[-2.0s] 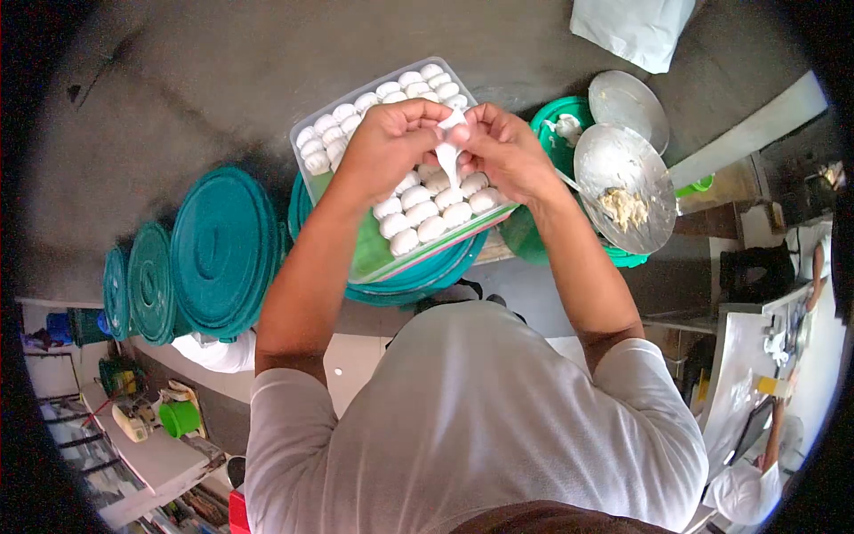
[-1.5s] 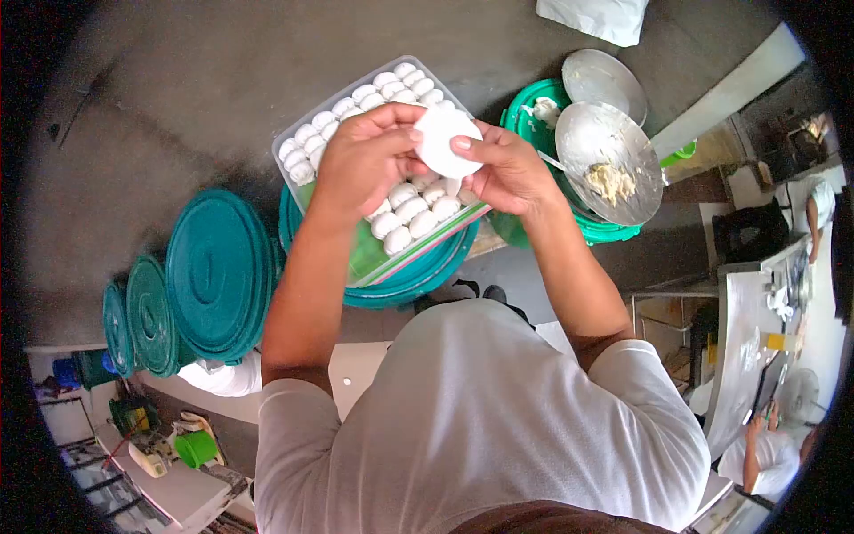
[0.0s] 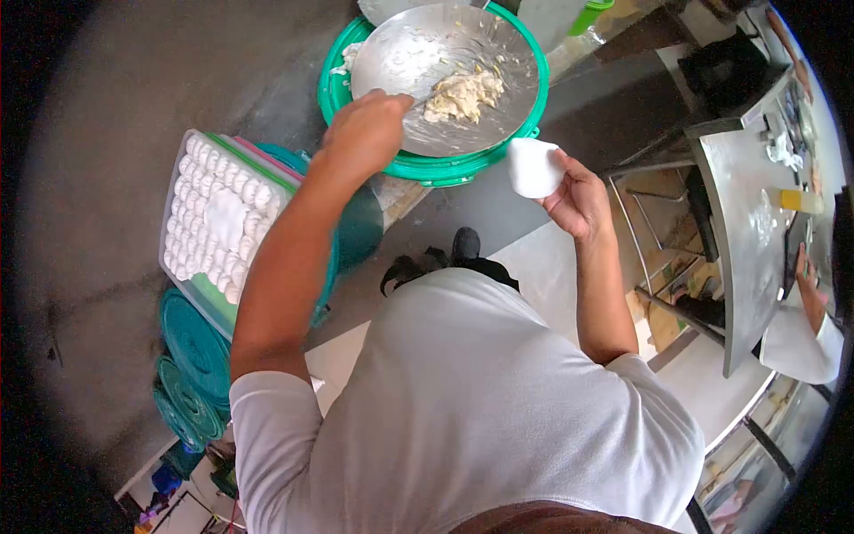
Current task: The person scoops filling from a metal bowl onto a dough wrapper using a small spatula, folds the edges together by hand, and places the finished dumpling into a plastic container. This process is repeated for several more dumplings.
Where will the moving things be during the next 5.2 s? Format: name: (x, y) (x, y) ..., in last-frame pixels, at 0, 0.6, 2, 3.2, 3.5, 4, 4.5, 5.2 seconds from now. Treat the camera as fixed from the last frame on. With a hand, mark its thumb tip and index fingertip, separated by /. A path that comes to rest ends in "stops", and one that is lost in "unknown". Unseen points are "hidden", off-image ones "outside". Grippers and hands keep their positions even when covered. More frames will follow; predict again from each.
white dough wrapper folded into a dumpling: (535, 167) (525, 160) (525, 146) (520, 159) stops
small metal spatula: (419, 101) (437, 133) (460, 128) (425, 147) (416, 143) (467, 165) (482, 162) (472, 155)
left hand: (388, 118)/(408, 100) (405, 137)/(419, 125) (419, 134)/(433, 123) (389, 152)/(406, 139) (381, 148)/(395, 141) (426, 184)/(444, 169) (423, 173)/(449, 157) (412, 164)/(437, 149)
right hand: (561, 146)/(537, 144) (552, 134)/(525, 135) (549, 124)/(528, 124) (543, 137)/(520, 137) (538, 138)/(518, 137) (539, 132)/(515, 130) (547, 137)/(519, 135) (538, 138)/(515, 138)

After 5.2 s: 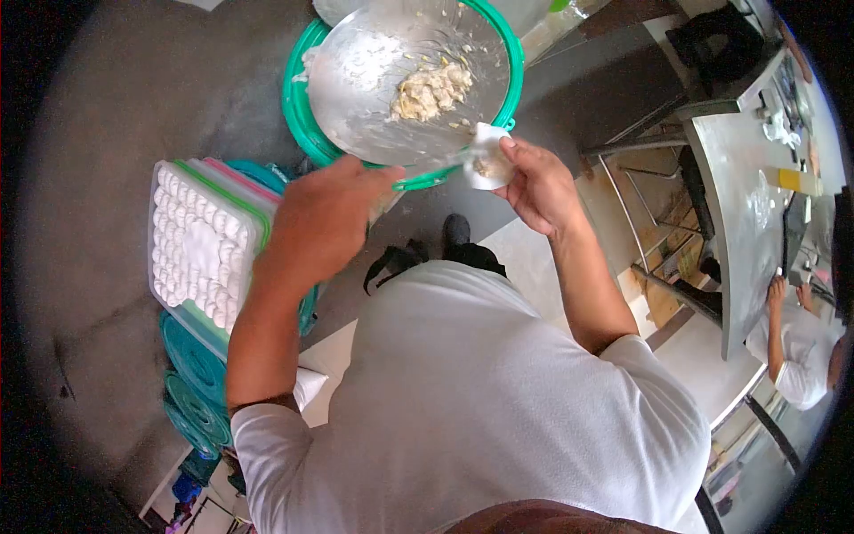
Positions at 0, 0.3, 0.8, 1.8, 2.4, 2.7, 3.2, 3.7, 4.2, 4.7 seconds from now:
white dough wrapper folded into a dumpling: (488, 158) (471, 155) (378, 166) (255, 353) (234, 398) (231, 408) (232, 410) (240, 398) (249, 368) (255, 323)
small metal spatula: (434, 164) (392, 128) (349, 145) stops
left hand: (365, 187)/(391, 166) (373, 152)/(382, 131) (362, 204)/(360, 157) (272, 361)/(248, 329) (253, 409)/(228, 385) (249, 418)/(224, 398) (250, 417)/(229, 402) (258, 408)/(235, 395) (258, 377)/(238, 355) (243, 337)/(236, 312)
right hand: (506, 139)/(483, 138) (501, 130)/(471, 125) (421, 189)/(408, 139) (298, 357)/(276, 324) (257, 402)/(243, 399) (247, 411)/(235, 410) (240, 419)/(231, 416) (251, 403)/(241, 400) (267, 372)/(253, 363) (271, 318)/(257, 307)

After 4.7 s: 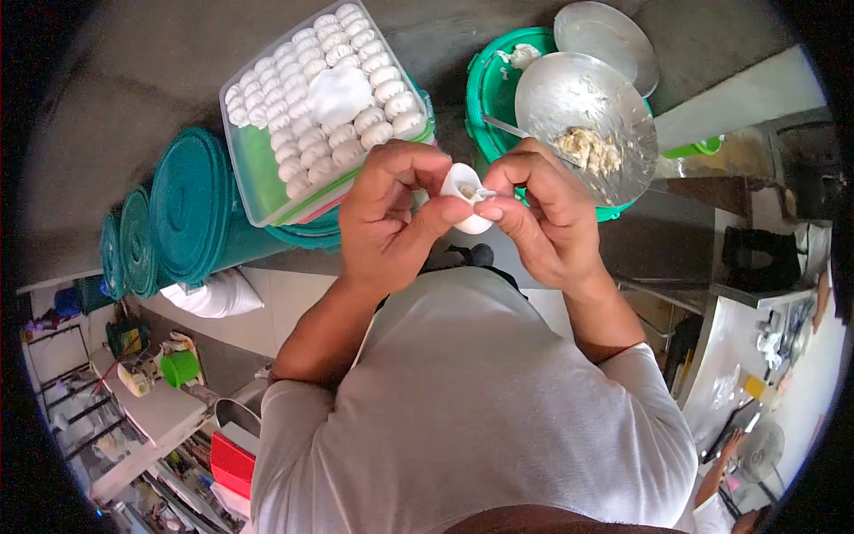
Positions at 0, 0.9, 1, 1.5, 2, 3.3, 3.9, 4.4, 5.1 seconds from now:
white dough wrapper folded into a dumpling: (467, 198) (422, 203) (420, 200) (383, 164) (344, 159) (207, 134) (243, 125) hidden hidden
white dough wrapper folded into a dumpling: (339, 95) (339, 95) (339, 95) (339, 95) (339, 95) hidden hidden (336, 94) (334, 63)
left hand: (455, 198)/(447, 171) (408, 171)/(414, 159) (399, 178)/(403, 165) (364, 152)/(390, 126) (341, 169)/(337, 130) (206, 142)/(197, 124) (240, 133)/(234, 108) (240, 118)/(224, 91) (199, 133)/(193, 107)
right hand: (482, 207)/(489, 187) (422, 224)/(447, 187) (426, 206)/(448, 180) (396, 187)/(392, 150) (345, 138)/(370, 157) (258, 124)/(238, 77) unknown

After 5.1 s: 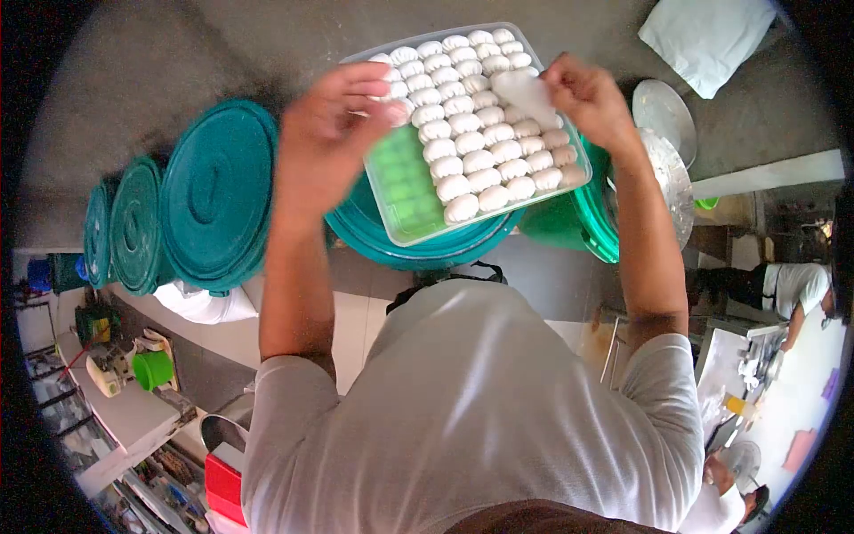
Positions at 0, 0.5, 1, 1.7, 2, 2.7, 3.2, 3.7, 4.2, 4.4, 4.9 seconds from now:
white dough wrapper folded into a dumpling: (524, 95) (626, 227) (654, 272) (653, 280) (649, 274) (649, 270) (658, 266) (663, 268) (659, 274) stops
small metal spatula: (625, 200) (625, 200) (625, 200) (641, 219) (645, 213) (642, 209) (661, 255) (662, 265) stops
left hand: (400, 109)/(386, 69) (634, 241)/(636, 225) (662, 243)/(672, 223) (636, 206)/(640, 206) (639, 204)/(643, 206) (635, 204)/(637, 204) (648, 251)/(653, 248) (652, 262)/(657, 258) (659, 260)/(665, 260) (657, 255)/(662, 256) (660, 251)/(667, 253)
right hand: (545, 99)/(545, 96) (672, 216)/(654, 205) (683, 269)/(669, 252) (680, 278)/(671, 269) (677, 270)/(666, 260) (675, 265)/(664, 255) (682, 265)/(671, 254) (687, 266)/(676, 254) (685, 274)/(674, 263) stops

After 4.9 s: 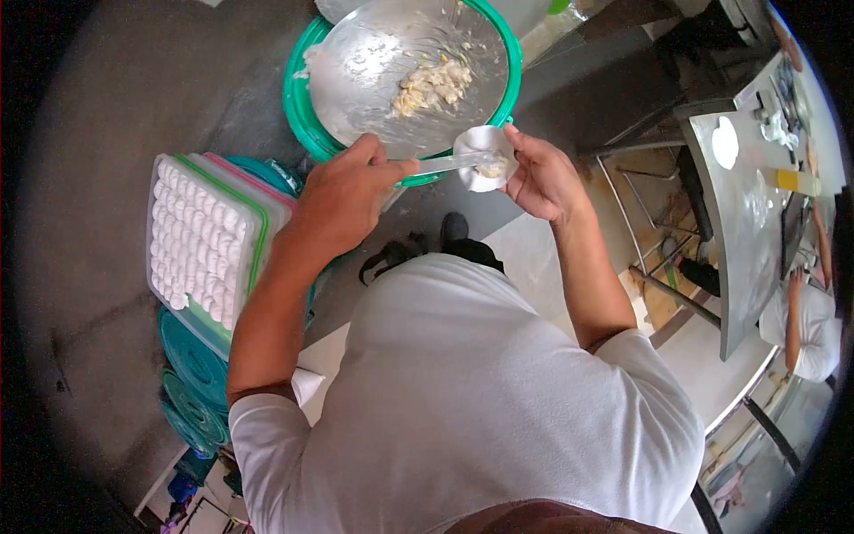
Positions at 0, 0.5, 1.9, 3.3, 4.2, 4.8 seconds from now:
white dough wrapper folded into a dumpling: (484, 158) (452, 141) (259, 351) (237, 374) (300, 325) (316, 275)
small metal spatula: (447, 163) (339, 138) stops
left hand: (386, 179)/(410, 161) (417, 142)/(421, 127) (287, 362)/(259, 331) (253, 387)/(232, 360) (299, 329)/(287, 310) (311, 280)/(291, 264)
right hand: (511, 122)/(483, 128) (472, 123)/(449, 116) (278, 341)/(269, 327) (254, 383)/(241, 376) (310, 323)/(301, 311) (320, 266)/(318, 251)

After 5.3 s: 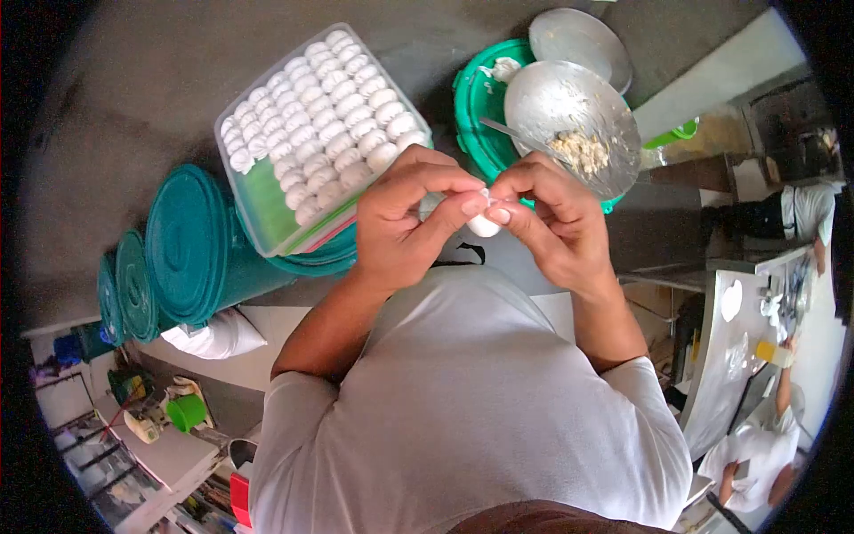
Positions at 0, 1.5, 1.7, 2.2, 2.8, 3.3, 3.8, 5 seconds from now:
white dough wrapper folded into a dumpling: (483, 216) (209, 179) (205, 185) (203, 185) (196, 200) (214, 182) (259, 155) hidden
left hand: (474, 193)/(469, 180) (215, 181)/(206, 163) (206, 190)/(195, 172) (203, 189)/(196, 175) (196, 206)/(189, 189) (213, 186)/(206, 172) (259, 160)/(254, 144) (417, 151)/(417, 133)
right hand: (494, 212)/(494, 189) (266, 155)/(275, 95) (252, 160)/(233, 103) (261, 171)/(269, 161) (267, 169)/(256, 155) (259, 141)/(235, 102) (273, 137)/(266, 89) (701, 287)/(698, 281)

